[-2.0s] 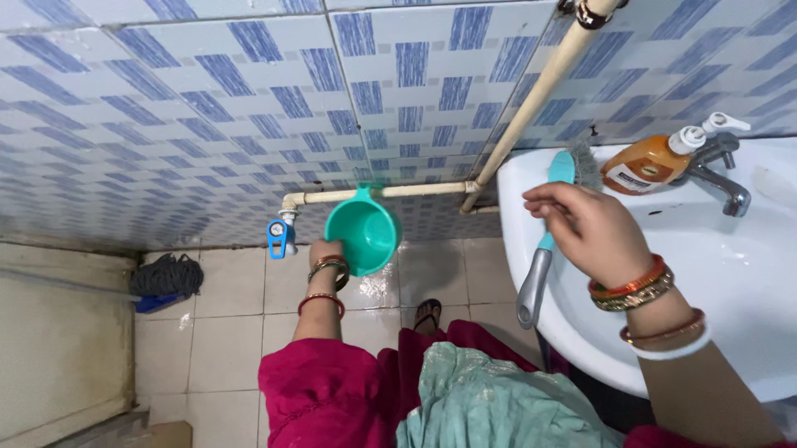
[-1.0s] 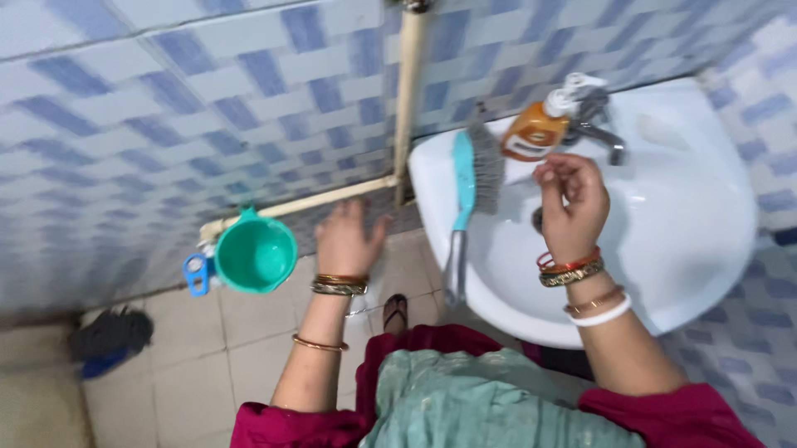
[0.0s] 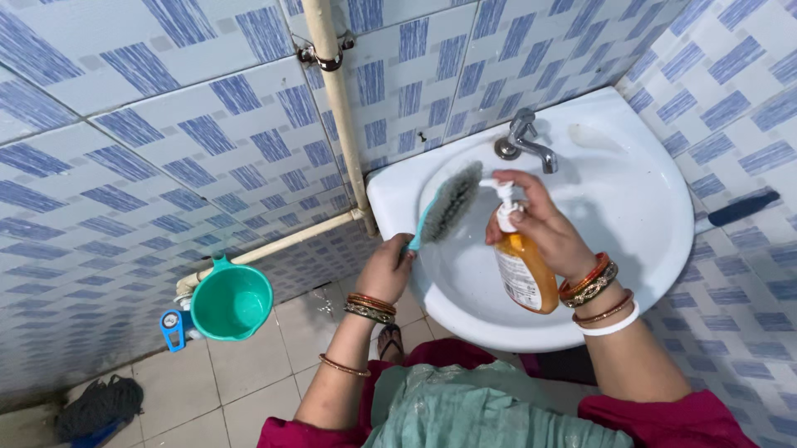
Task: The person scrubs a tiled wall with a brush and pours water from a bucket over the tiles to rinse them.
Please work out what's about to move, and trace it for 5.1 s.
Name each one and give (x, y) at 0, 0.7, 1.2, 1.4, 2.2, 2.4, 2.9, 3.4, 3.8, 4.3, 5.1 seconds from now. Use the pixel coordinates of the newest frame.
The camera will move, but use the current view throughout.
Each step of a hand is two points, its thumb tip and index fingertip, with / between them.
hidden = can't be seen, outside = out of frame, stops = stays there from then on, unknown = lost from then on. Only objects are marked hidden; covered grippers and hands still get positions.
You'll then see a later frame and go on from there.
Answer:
turquoise scrub brush with grey handle: (423, 234) (437, 248) (430, 247) (433, 247) (415, 210) (430, 197) (500, 165) outside (439, 18) (438, 37) outside
orange soap pump bottle: (523, 259) (509, 271) (516, 271) (531, 269) (570, 199) (532, 112) stops
left hand: (409, 251)/(409, 237) (419, 264)/(430, 265) (411, 264)/(425, 266) (414, 262)/(426, 265) (400, 230)/(408, 226) (418, 218)/(423, 212) (475, 202)/(480, 189) outside outside outside outside
right hand: (512, 215)/(495, 178) (484, 220)/(471, 199) (480, 220)/(467, 202) (484, 223)/(479, 201) (557, 206)/(574, 193) (577, 205)/(601, 191) (478, 221)/(482, 194) outside (438, 72)/(467, 3) (434, 81)/(460, 19) outside

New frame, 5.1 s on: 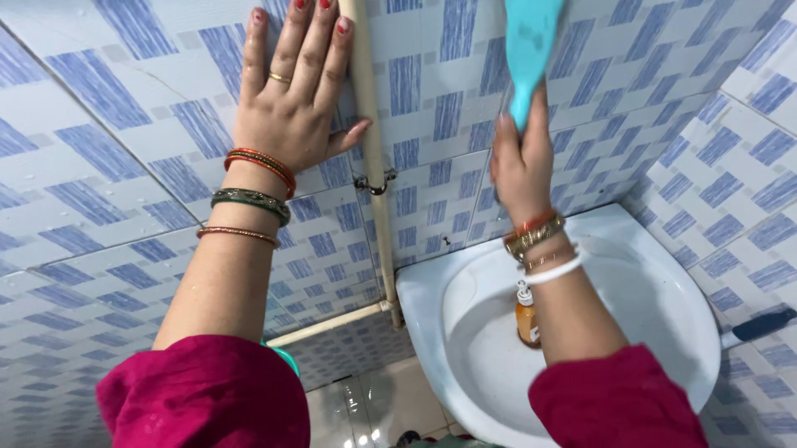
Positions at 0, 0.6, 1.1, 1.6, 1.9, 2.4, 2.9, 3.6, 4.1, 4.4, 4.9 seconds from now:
turquoise scrub brush with grey handle: (526, 77) (521, 52) (525, 113) (436, 182) (508, 61) (442, 199) (402, 144) (415, 145) (422, 82) (418, 186) (479, 125)
left hand: (371, 117)/(339, 22) (358, 118)/(334, 26) (345, 115)/(332, 30) (345, 109)/(327, 26) (345, 107)/(329, 27) (342, 110)/(328, 26) (339, 107)/(326, 29) (325, 93)/(330, 31) (326, 93)/(330, 33) (320, 94)/(324, 36) (325, 99)/(328, 38)
right hand: (494, 129)/(524, 85) (497, 91)/(530, 45) (502, 146)/(526, 108) (434, 215)/(447, 170) (491, 96)/(518, 46) (441, 227)/(452, 187) (406, 189)/(402, 151) (421, 180)/(413, 192) (428, 123)/(424, 138) (419, 219)/(422, 207) (461, 159)/(471, 164)

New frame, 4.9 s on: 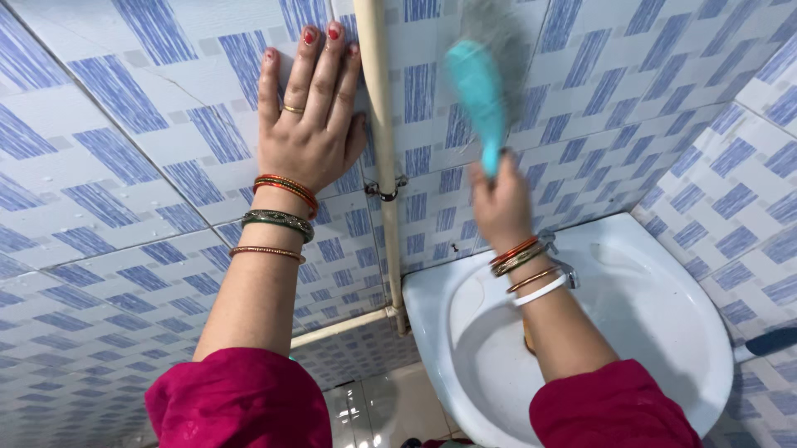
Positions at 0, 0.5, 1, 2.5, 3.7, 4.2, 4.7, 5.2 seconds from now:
turquoise scrub brush with grey handle: (491, 133) (518, 98) (547, 65) (428, 196) (450, 217) (450, 190) (419, 197) (432, 234)
left hand: (341, 107)/(346, 49) (339, 108)/(348, 46) (343, 108)/(350, 49) (343, 116)/(348, 55) (371, 142)/(354, 59) (339, 198)/(351, 159) (322, 211)/(333, 176) (337, 233)/(333, 178)
right hand: (472, 167)/(482, 172) (497, 132)/(495, 138) (523, 91)/(518, 107) (423, 225)/(425, 240) (438, 245)/(429, 263) (447, 213)/(418, 223) (414, 221)/(388, 230) (426, 248)/(402, 258)

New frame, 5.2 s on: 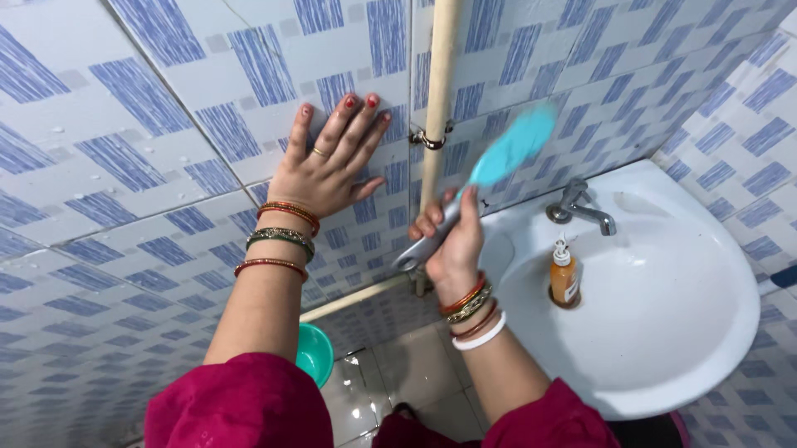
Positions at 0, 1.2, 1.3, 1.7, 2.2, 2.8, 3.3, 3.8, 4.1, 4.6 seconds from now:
turquoise scrub brush with grey handle: (481, 177) (430, 260) (445, 222) (433, 257) (449, 229) (461, 215) (462, 183) (466, 164) (480, 226) (490, 212)
left hand: (385, 179)/(386, 116) (374, 170)/(388, 122) (374, 172)/(388, 123) (373, 171)/(386, 123) (374, 168)/(390, 120) (394, 194)/(392, 121) (393, 194)/(390, 121) (391, 187)/(390, 123) stops
right hand: (475, 192)/(450, 204) (432, 256)/(414, 272) (448, 237)/(422, 252) (429, 256)/(411, 271) (439, 237)/(421, 251) (448, 221)/(429, 237) (451, 204)/(433, 218) (459, 189)/(440, 203) (478, 223)/(457, 235) (485, 209)/(463, 221)

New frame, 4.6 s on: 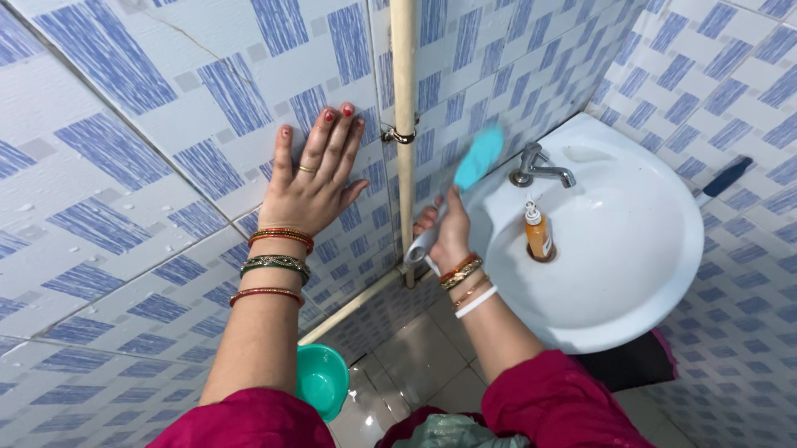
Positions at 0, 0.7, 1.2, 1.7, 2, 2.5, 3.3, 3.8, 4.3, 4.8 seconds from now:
turquoise scrub brush with grey handle: (461, 185) (452, 205) (456, 207) (459, 212) (463, 210) (435, 217) (459, 214) (424, 236) (417, 230) (391, 227)
left hand: (368, 178)/(357, 119) (369, 177)/(360, 120) (368, 176)/(359, 120) (368, 176)/(361, 119) (367, 175)/(360, 118) (364, 174)/(359, 117) (363, 174)/(357, 117) (358, 172)/(356, 116) (350, 168)/(354, 115) (351, 167)/(350, 120)
right hand: (456, 184)/(438, 200) (452, 197)/(435, 211) (451, 204)/(439, 220) (460, 209)/(444, 223) (467, 201)/(456, 216) (434, 216)/(420, 233) (462, 207)/(452, 222) (423, 233)/(411, 252) (416, 239)/(403, 264) (387, 247)/(385, 263)

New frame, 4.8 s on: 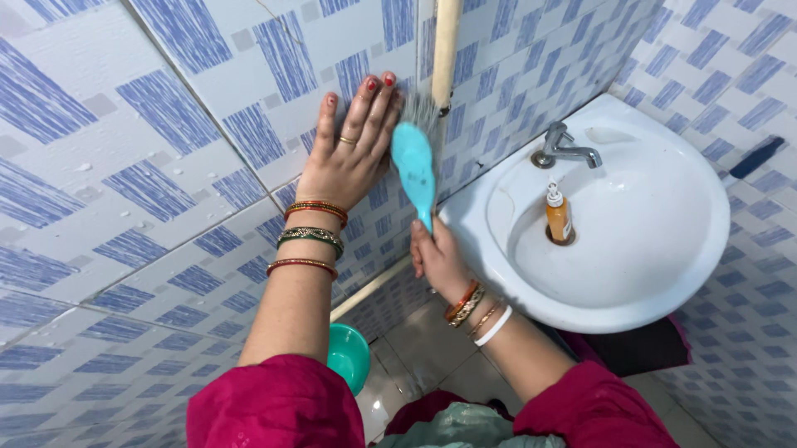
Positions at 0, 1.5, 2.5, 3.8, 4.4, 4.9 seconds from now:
turquoise scrub brush with grey handle: (423, 204) (454, 213) (490, 126) outside outside outside
left hand: (390, 141)/(393, 92) (387, 149)/(397, 93) (391, 139)/(396, 88) (396, 136)/(401, 86) outside outside
right hand: (420, 223)/(417, 239) (451, 224)/(437, 247) (488, 140)/(470, 166) outside outside outside

